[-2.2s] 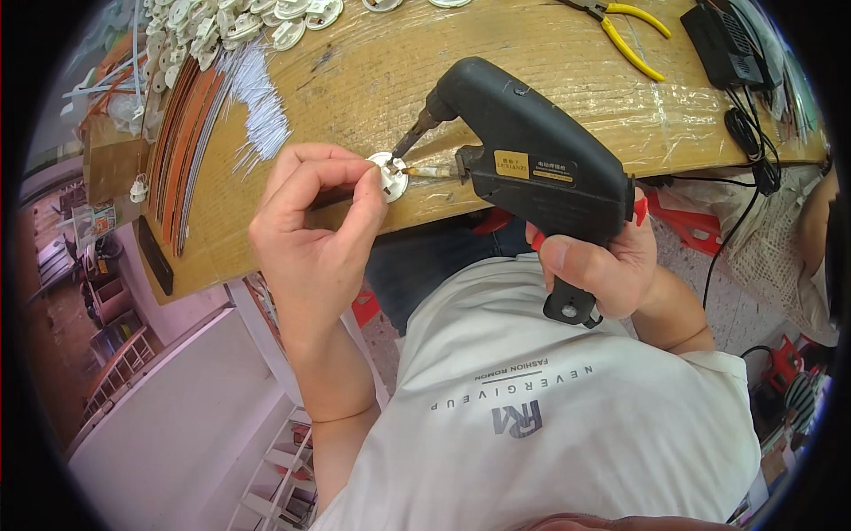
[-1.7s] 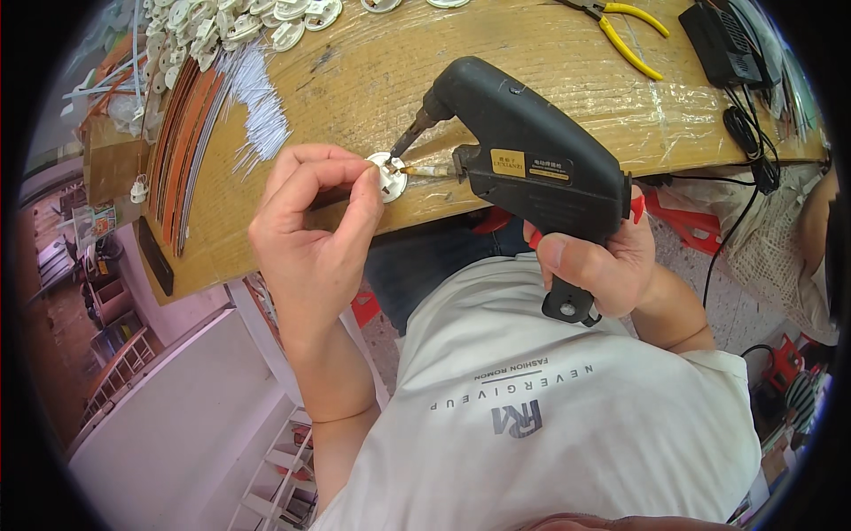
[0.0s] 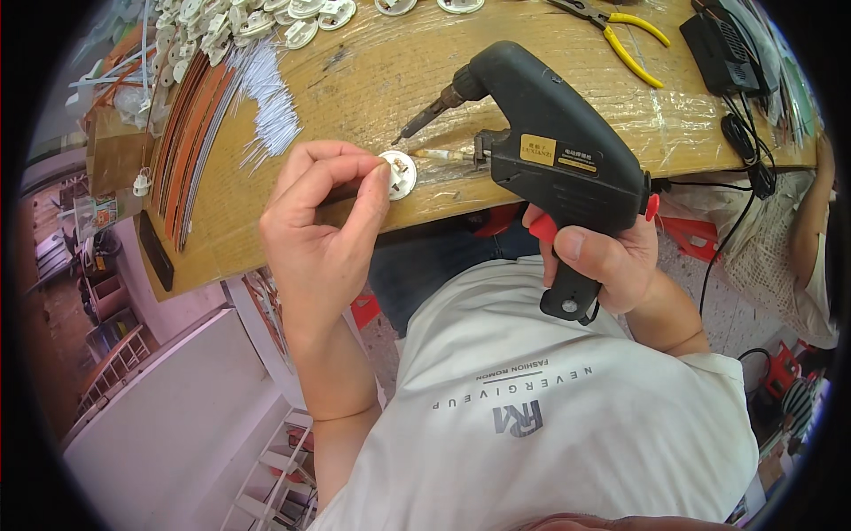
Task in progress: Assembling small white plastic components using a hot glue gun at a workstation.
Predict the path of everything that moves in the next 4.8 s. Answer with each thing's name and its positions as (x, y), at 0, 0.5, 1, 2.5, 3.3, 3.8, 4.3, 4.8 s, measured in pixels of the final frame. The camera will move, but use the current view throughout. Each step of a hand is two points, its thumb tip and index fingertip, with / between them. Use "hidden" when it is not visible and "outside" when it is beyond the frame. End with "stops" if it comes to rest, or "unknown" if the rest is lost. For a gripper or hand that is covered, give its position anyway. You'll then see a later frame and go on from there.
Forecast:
black soldering gun: (565, 143) (572, 138) (571, 89) (562, 40) (561, 37) (560, 35) (559, 39) (526, 93)
grey flat ribbon cable: hidden hidden hidden hidden hidden hidden (353, 221) (406, 257)
left hand: (379, 174)/(375, 167) (378, 170)/(374, 161) (379, 154)/(371, 136) (291, 122)/(283, 116) (212, 110)/(205, 106) (185, 118)/(185, 117) (350, 235)/(326, 220) (422, 255)/(405, 229)
right hand: (558, 238)/(534, 199) (562, 239)/(537, 201) (544, 199)/(500, 154) (539, 123)/(503, 92) (543, 119)/(508, 88) (540, 117)/(505, 88) (507, 148)/(479, 84) (460, 212)/(452, 143)

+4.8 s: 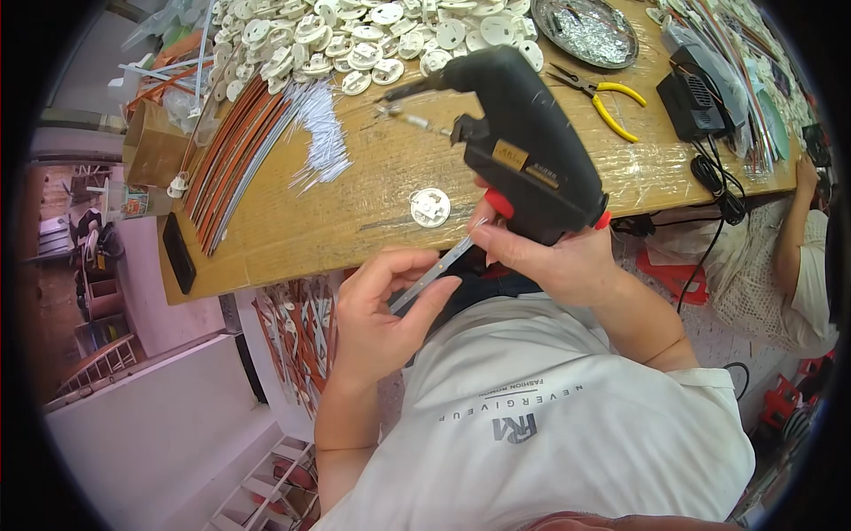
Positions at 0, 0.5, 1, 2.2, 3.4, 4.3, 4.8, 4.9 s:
black soldering gun: (532, 149) (525, 174) (581, 208) (566, 235) (602, 187) (512, 164) (563, 148) (564, 153)
grey flat ribbon cable: (432, 275) (448, 271) (413, 258) hidden (417, 262) (414, 256) hidden hidden
left hand: (443, 277)/(431, 254) (453, 270)/(453, 258) (436, 236)/(427, 234) unknown
right hand: (480, 237)/(476, 185) (478, 259)/(472, 212) (585, 278)/(575, 246) (585, 284)/(571, 259) (583, 270)/(561, 224) (502, 236)/(467, 199) (543, 217)/(510, 188) (536, 221)/(517, 184)

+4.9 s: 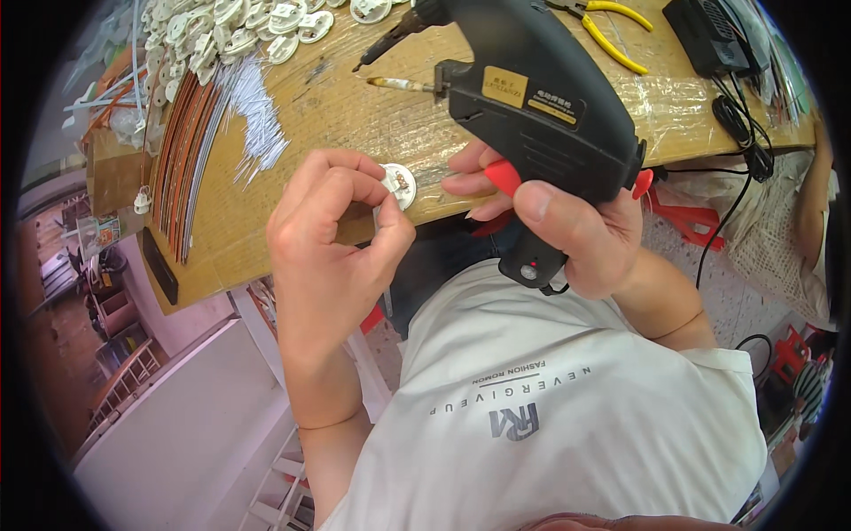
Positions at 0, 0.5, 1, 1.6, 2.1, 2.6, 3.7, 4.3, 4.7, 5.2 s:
black soldering gun: (545, 93) (557, 121) (556, 167) (552, 178) (550, 176) (549, 181) (543, 188) (539, 189) stops
right hand: (513, 190)/(483, 141) (528, 222)/(514, 191) (554, 266)/(547, 237) (553, 265)/(549, 244) (554, 264)/(548, 240) (554, 264)/(549, 241) (550, 268)/(547, 249) (549, 270)/(545, 250) (550, 265)/(548, 253) (546, 265)/(550, 255)

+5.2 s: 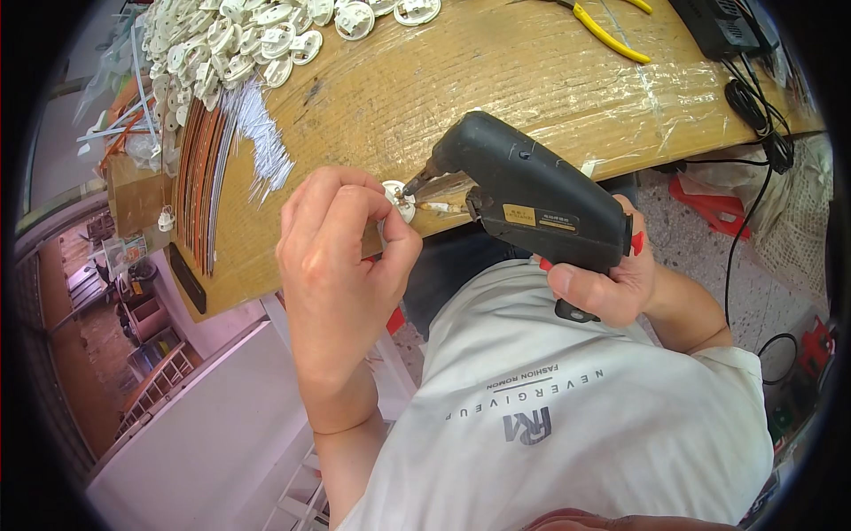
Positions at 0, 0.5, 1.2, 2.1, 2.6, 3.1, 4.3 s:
black soldering gun: (539, 194) (541, 192) (560, 176) (605, 15) (578, 25) (587, 20) (587, 33)
round white plastic disc: (398, 200) (399, 200) (401, 200) (310, 299) hidden hidden hidden
round white plastic disc: (278, 72) (278, 72) (278, 72) (278, 72) (278, 72) (278, 72) (373, 184)
right hand: (552, 272)/(555, 263) (556, 273)/(559, 264) (565, 271)/(557, 251) (614, 114)/(559, 68) (583, 109)/(547, 73) (589, 108)/(545, 62) (585, 125)/(546, 79)

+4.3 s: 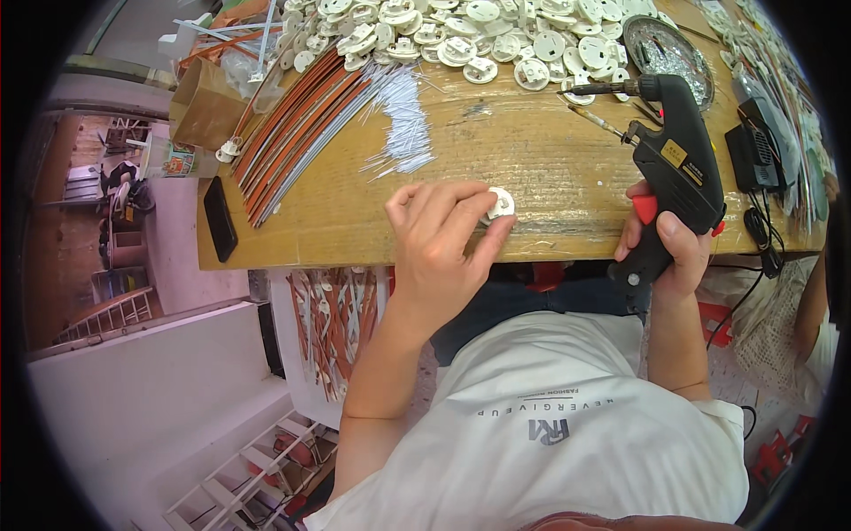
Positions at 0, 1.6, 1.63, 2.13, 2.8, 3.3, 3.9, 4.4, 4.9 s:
black soldering gun: (682, 159) (668, 167) (664, 170) (660, 173) (634, 225) (627, 235) (621, 237) (626, 232) (624, 229)
short white wire: hidden (478, 221) (480, 224) (484, 219) (488, 211) stops
left hand: (501, 224)/(492, 199) (470, 225)/(473, 214) (473, 229)/(474, 219) (489, 224)/(488, 214) (478, 217)/(476, 207) stops
right hand: (668, 215)/(642, 178) (645, 228)/(629, 180) (642, 231)/(628, 181) (633, 238)/(624, 188) (620, 298)/(613, 261) stops

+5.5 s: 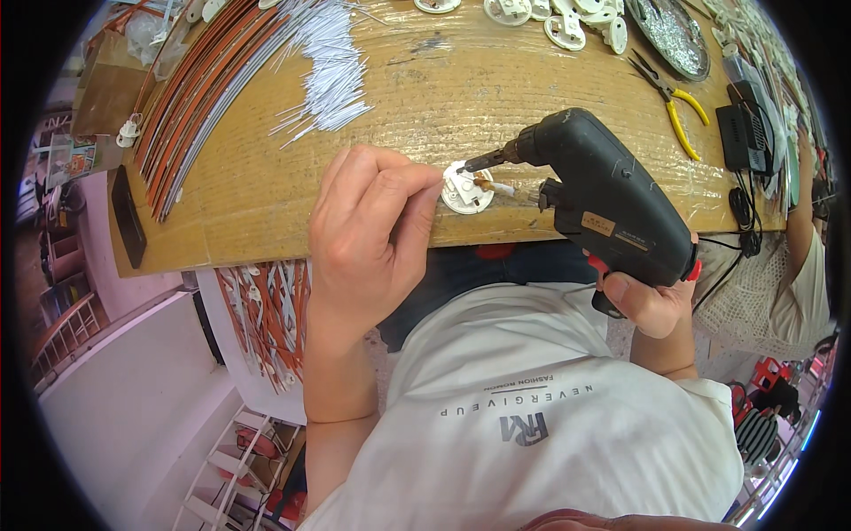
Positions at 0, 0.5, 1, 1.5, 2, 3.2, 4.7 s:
black soldering gun: (618, 198) (633, 191) (617, 198) (619, 196) (636, 186) (626, 176) (666, 156)
short white wire: (447, 177) (447, 176) (448, 176) (449, 177) hidden (424, 188) hidden
right hand: (610, 287)/(604, 252) (618, 285)/(613, 183) (610, 284)/(598, 238) (614, 286)/(610, 251) (623, 278)/(617, 205) (611, 272)/(605, 184) (636, 228)/(591, 165)

